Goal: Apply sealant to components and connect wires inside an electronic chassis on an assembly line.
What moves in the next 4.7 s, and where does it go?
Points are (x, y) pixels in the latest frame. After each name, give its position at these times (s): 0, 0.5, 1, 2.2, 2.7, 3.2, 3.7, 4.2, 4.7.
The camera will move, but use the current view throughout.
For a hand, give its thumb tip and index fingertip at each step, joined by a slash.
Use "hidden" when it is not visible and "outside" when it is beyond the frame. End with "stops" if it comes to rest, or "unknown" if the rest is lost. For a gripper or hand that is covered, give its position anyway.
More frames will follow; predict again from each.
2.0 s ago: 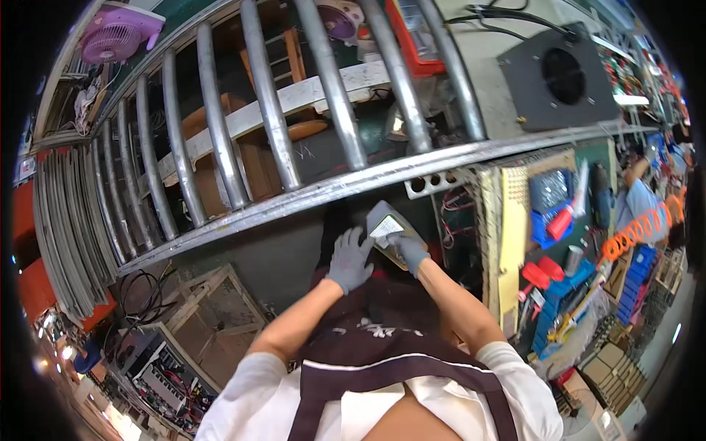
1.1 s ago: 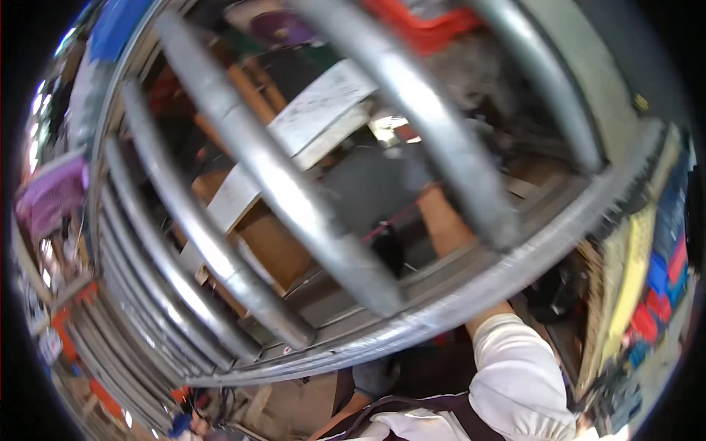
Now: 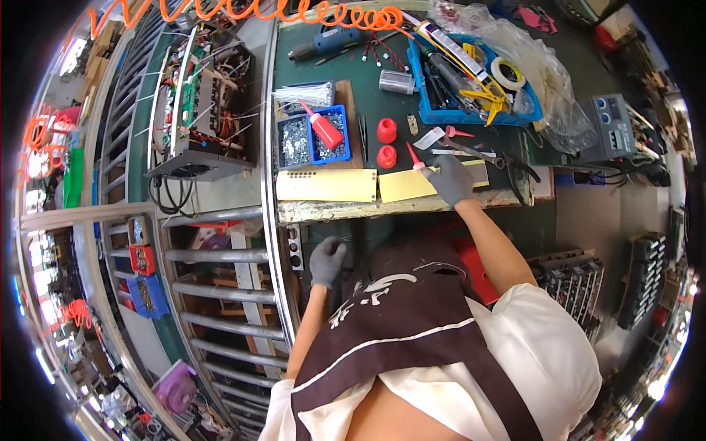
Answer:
red glue bottle: (386, 157) (386, 157) (391, 156) (414, 162) (420, 155) (422, 151) (424, 142) (424, 168) (429, 157)
pink nozzle cap: (416, 160) (421, 150) (397, 145) (428, 141) (445, 132) (449, 126) (439, 115) (452, 107) (461, 105)
left hand: (344, 246)/(340, 242) (392, 181)/(372, 160) (405, 165)/(390, 145) (430, 185)/(438, 162) (438, 178)/(440, 157) (441, 173)/(436, 158) (441, 165)/(428, 146) (447, 167)/(451, 173) (454, 171)/(457, 163)
right hand: (425, 171)/(438, 168) (419, 164)/(428, 166) (402, 153)/(403, 147) (429, 168)/(425, 154) (436, 159)/(431, 138) (441, 141)/(439, 124) (433, 132)/(435, 117) (465, 130)/(441, 111) (462, 119)/(442, 115)

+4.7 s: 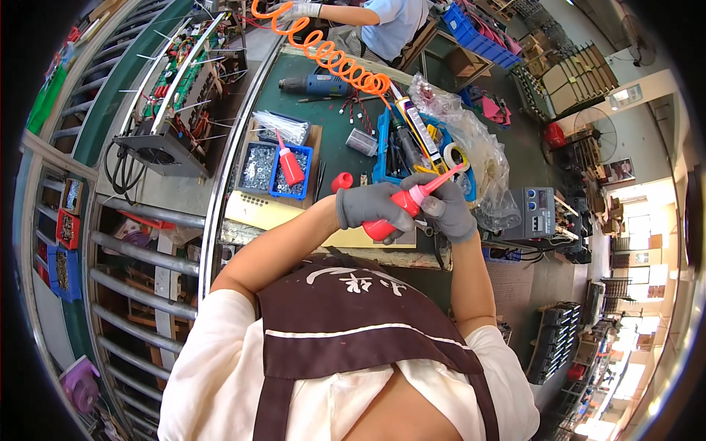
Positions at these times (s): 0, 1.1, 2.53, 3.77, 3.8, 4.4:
red glue bottle: (393, 215) (435, 223) (441, 208) stops
red glue bottle: (342, 182) (342, 182) (369, 202) (380, 234) (380, 234) (389, 217)
pink nozzle cap: (434, 184) (452, 222) (460, 204) stops
pink nozzle cap: (400, 199) (400, 199) (391, 199) (389, 235) (389, 235) (407, 210)
left hand: (406, 229)/(407, 224) (357, 233)/(353, 218) (371, 213)/(370, 197) (375, 244)/(379, 230) (376, 246)/(381, 232) (392, 235)/(394, 214)
right hand: (425, 192)/(408, 185) (439, 220)/(445, 219) (388, 206)/(390, 193) (394, 241)/(395, 229) (395, 241)/(395, 229) (418, 224)/(408, 197)

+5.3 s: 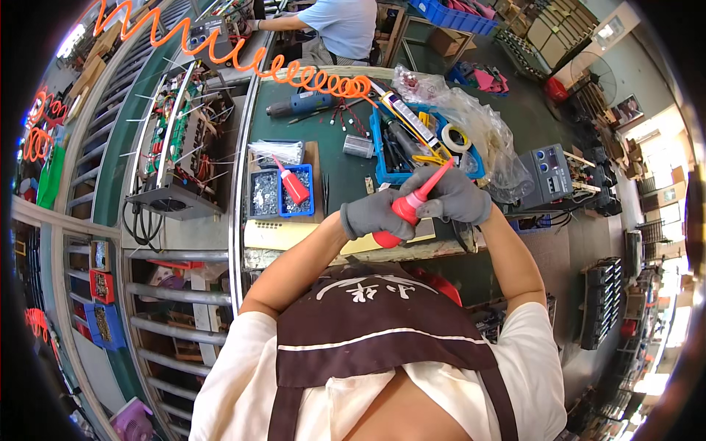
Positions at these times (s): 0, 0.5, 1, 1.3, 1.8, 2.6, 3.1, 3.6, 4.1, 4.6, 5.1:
red glue bottle: (397, 219) (401, 191) (398, 193) (396, 202) (397, 234) (407, 198) (403, 205) (401, 192) (407, 172) (403, 188) (408, 180)
pink nozzle cap: (428, 185) (424, 173) (420, 172) (421, 175) (438, 193) (437, 167) (433, 160) (426, 156) (433, 142) (433, 139) (434, 146)
left hand: (409, 237)/(414, 226) (412, 206)/(399, 187) (418, 215)/(416, 199) (412, 210)/(407, 190) (404, 249)/(410, 248) (429, 218)/(428, 213) (415, 210)/(421, 211) (420, 202)/(419, 193) (418, 190)/(409, 169) (414, 201)/(423, 190) (422, 201)/(422, 184)
right hand: (421, 214)/(408, 196) (407, 185)/(411, 174) (405, 184)/(400, 179) (412, 182)/(404, 175) (428, 217)/(413, 203) (419, 186)/(417, 176) (433, 181)/(413, 165) (425, 162)/(410, 159) (413, 156)/(410, 153) (434, 157)/(409, 147) (419, 164)/(411, 158)

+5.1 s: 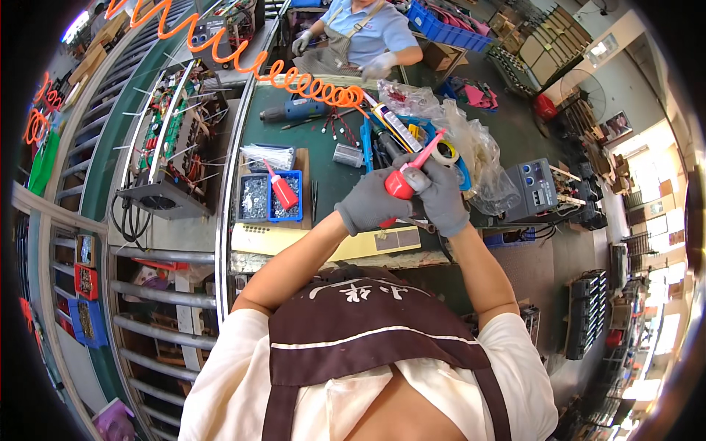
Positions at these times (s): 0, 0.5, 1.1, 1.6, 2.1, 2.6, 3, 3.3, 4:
red glue bottle: (397, 187) (397, 194) (408, 215) (416, 218) (422, 221) (415, 211) (412, 210) (410, 210) (404, 208)
pink nozzle cap: (424, 155) (414, 180) (394, 217) (404, 208) (425, 206) hidden hidden hidden hidden
left hand: (410, 209)/(409, 193) (402, 214)/(398, 178) (400, 198)/(395, 197) (400, 201)/(398, 209) (360, 198)/(364, 200) (278, 319)/(288, 328) (317, 404)/(317, 399) outside outside
right hand: (408, 172)/(401, 166) (394, 197)/(397, 179) (389, 224)/(398, 222) (399, 223)/(407, 219) (411, 215)/(417, 211) (415, 197)/(432, 200) (397, 182)/(407, 177) (341, 188)/(349, 182) (259, 191)/(262, 176)

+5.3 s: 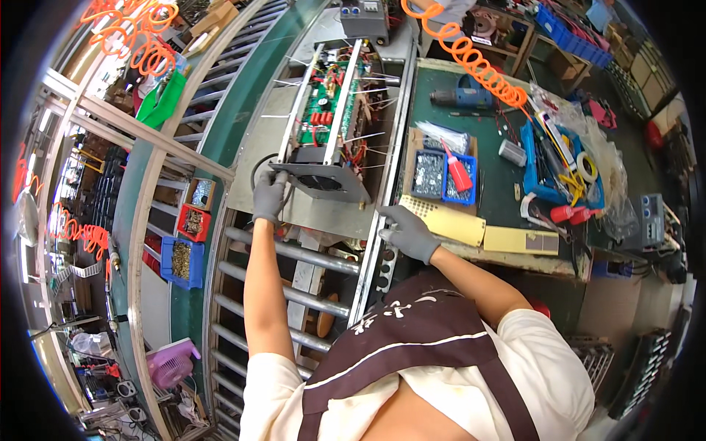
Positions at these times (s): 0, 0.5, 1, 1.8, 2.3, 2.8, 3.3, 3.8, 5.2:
open electronic chassis with circuit boards: (329, 123) (318, 174) (305, 234) (304, 243) (301, 245) (306, 242) (308, 230) (308, 231) (301, 235)
flat grey pallet board: (303, 187) (298, 245) (296, 285) (303, 289) (293, 296) (296, 287) (311, 258) (307, 267) (298, 289)
yellow caulking gun with sealant tube: (557, 146) (557, 146) (557, 146) (557, 146) (557, 146) (557, 146) (557, 146) (557, 146) (456, 260)
left hand: (284, 172)/(278, 174) (255, 256)/(259, 256) (252, 327)/(242, 317) (251, 328)/(240, 322) (243, 330)/(241, 329) (266, 316)/(245, 302) (295, 322)/(272, 306) (296, 313)/(270, 317) (436, 277)/(446, 241)
right hand: (385, 235)/(382, 211) (419, 265)/(416, 255) (546, 183)/(553, 174) (546, 177)/(552, 175) (544, 180)/(549, 177) (517, 198)/(522, 192) (590, 211)/(586, 212) (580, 184)/(584, 174) (516, 301)/(525, 265)

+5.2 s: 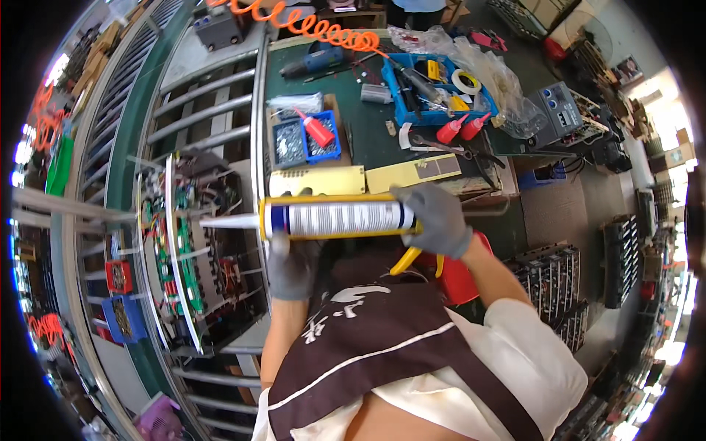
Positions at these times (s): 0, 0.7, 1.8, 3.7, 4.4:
yellow caulking gun with sealant tube: (342, 217) (359, 246) (331, 265) (340, 258) (367, 243)
left hand: (279, 236)/(296, 198) (295, 271)/(300, 267) (281, 281)/(283, 282) (287, 281)/(290, 279) (306, 267)/(310, 262)
right hand: (410, 233)/(396, 191) (430, 269)/(400, 273) (380, 270)/(374, 286) (387, 276)/(388, 286) (418, 275)/(413, 285)

